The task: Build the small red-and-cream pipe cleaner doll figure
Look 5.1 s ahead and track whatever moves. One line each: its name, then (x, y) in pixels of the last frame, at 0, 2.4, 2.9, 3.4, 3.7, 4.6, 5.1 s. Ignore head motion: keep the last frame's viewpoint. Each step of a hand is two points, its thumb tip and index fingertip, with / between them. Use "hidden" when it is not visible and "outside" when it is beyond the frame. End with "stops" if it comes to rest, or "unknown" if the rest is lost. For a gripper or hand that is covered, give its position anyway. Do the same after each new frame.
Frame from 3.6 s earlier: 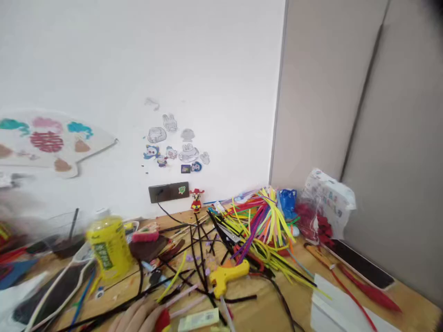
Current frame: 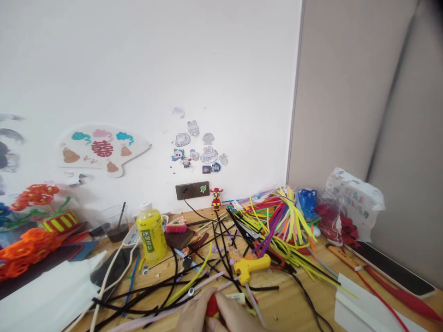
red-and-cream pipe cleaner doll: (213, 308) (213, 304) (212, 302) (214, 305) (216, 306) (214, 306) (215, 298)
right hand: (211, 326)/(207, 312) (215, 321)/(206, 312) (216, 313)/(207, 312) (218, 305)/(205, 309) (215, 299)/(204, 306) (217, 300)/(204, 307) (216, 293)/(205, 301)

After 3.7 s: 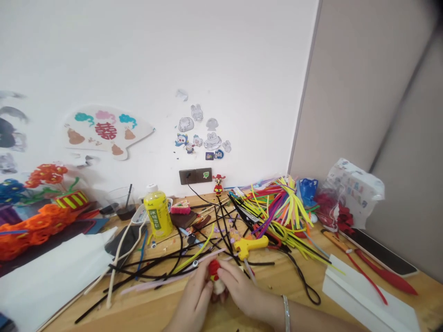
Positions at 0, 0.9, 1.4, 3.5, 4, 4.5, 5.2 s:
red-and-cream pipe cleaner doll: (216, 276) (215, 276) (215, 269) (205, 266) (209, 273) stops
pale yellow lighter: (237, 270) (237, 270) hidden (226, 266) (227, 272) stops
left hand: (208, 281)/(215, 258) (216, 275)/(217, 258) (213, 269)/(214, 255) (217, 271)/(213, 270) (223, 278)/(220, 272) (221, 279)/(219, 266) unknown
right hand: (215, 270)/(205, 275) (217, 271)/(205, 276) (217, 266)/(206, 272) (220, 273)/(227, 276) (224, 278)/(228, 282) (222, 278)/(228, 283) (216, 281)/(221, 280)

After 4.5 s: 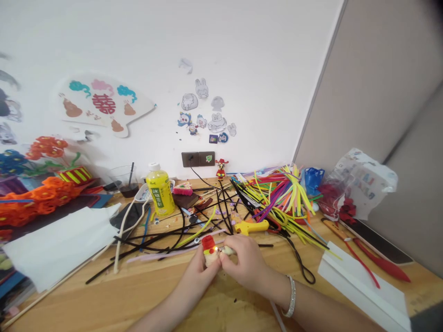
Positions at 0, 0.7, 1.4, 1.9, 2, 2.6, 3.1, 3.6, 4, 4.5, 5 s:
red-and-cream pipe cleaner doll: (210, 249) (210, 249) (211, 249) (210, 239) (211, 240) (212, 244) (211, 244) (212, 245) (209, 246) (211, 244) (216, 243)
pale yellow lighter: (227, 250) (227, 249) (233, 244) (228, 233) (226, 236) (229, 245) (228, 245) (228, 247) (230, 239) (227, 241) (231, 238)
right hand: (223, 255)/(228, 259) (217, 257)/(222, 256) (222, 254)/(219, 247) (226, 235)/(228, 240) (225, 238)/(228, 245) (224, 248)/(231, 256) (223, 248)/(231, 255) (222, 250)/(229, 258) (223, 243)/(226, 248) (217, 245)/(218, 240) (219, 244)/(220, 240)

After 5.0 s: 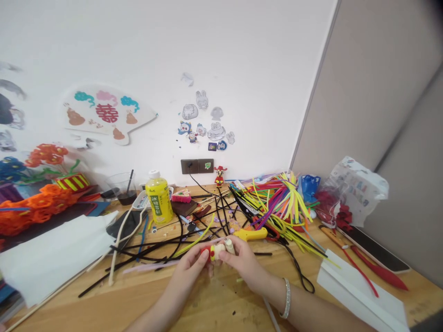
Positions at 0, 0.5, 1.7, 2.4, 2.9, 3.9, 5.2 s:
pale yellow lighter: (230, 246) (224, 255) (228, 247) (228, 255) (227, 253) (230, 246) (222, 258)
left hand: (212, 250)/(216, 246) (209, 246)/(213, 251) (215, 258)/(215, 244) (218, 264)/(219, 249) (214, 259)/(216, 246) (215, 255)/(218, 245) (208, 244)/(208, 243)
right hand: (218, 252)/(219, 249) (216, 258)/(214, 245) (218, 252)/(216, 239) (228, 259)/(217, 242) (226, 255)/(214, 243) (223, 247)/(218, 241) (217, 262)/(211, 247)

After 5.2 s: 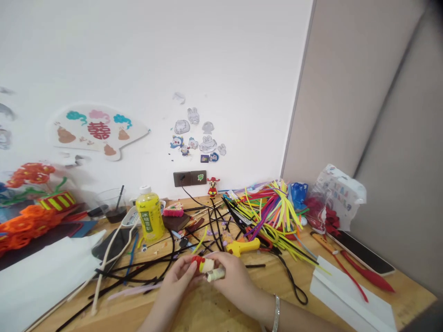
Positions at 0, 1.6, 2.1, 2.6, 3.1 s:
red-and-cream pipe cleaner doll: (203, 265) (193, 286) stops
pale yellow lighter: (215, 275) (218, 284) (209, 275) (213, 275) (216, 275)
cream pipe cleaner: (116, 257) (116, 257) (112, 249) (105, 214) (224, 256)
left hand: (200, 261)/(200, 260) (139, 250)/(143, 251) (104, 253)/(106, 263) (93, 234)/(89, 232) (202, 289)/(211, 284)
right hand: (210, 280)/(203, 264) (223, 282)/(216, 279) (216, 276)/(207, 273) (199, 305)/(194, 286) (227, 240)/(219, 248)

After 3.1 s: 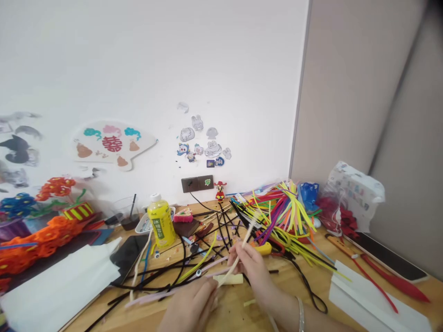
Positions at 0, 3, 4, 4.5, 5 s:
yellow hot glue gun: (262, 250) (249, 241) (259, 219) (253, 233) (258, 242)
cream pipe cleaner: (235, 261) (120, 270) stops
bunch of black pipe cleaners: (151, 279) (147, 280) (135, 293) (137, 289) (139, 286)
left hand: (215, 295)/(223, 290) (181, 279)/(182, 282) (173, 257)/(176, 252) (173, 270)/(186, 262) (180, 266)/(189, 260)
right hand: (237, 244)/(230, 253) (258, 243)/(254, 235) (263, 225)/(263, 217) (262, 237)/(256, 228) (238, 266)/(232, 256)

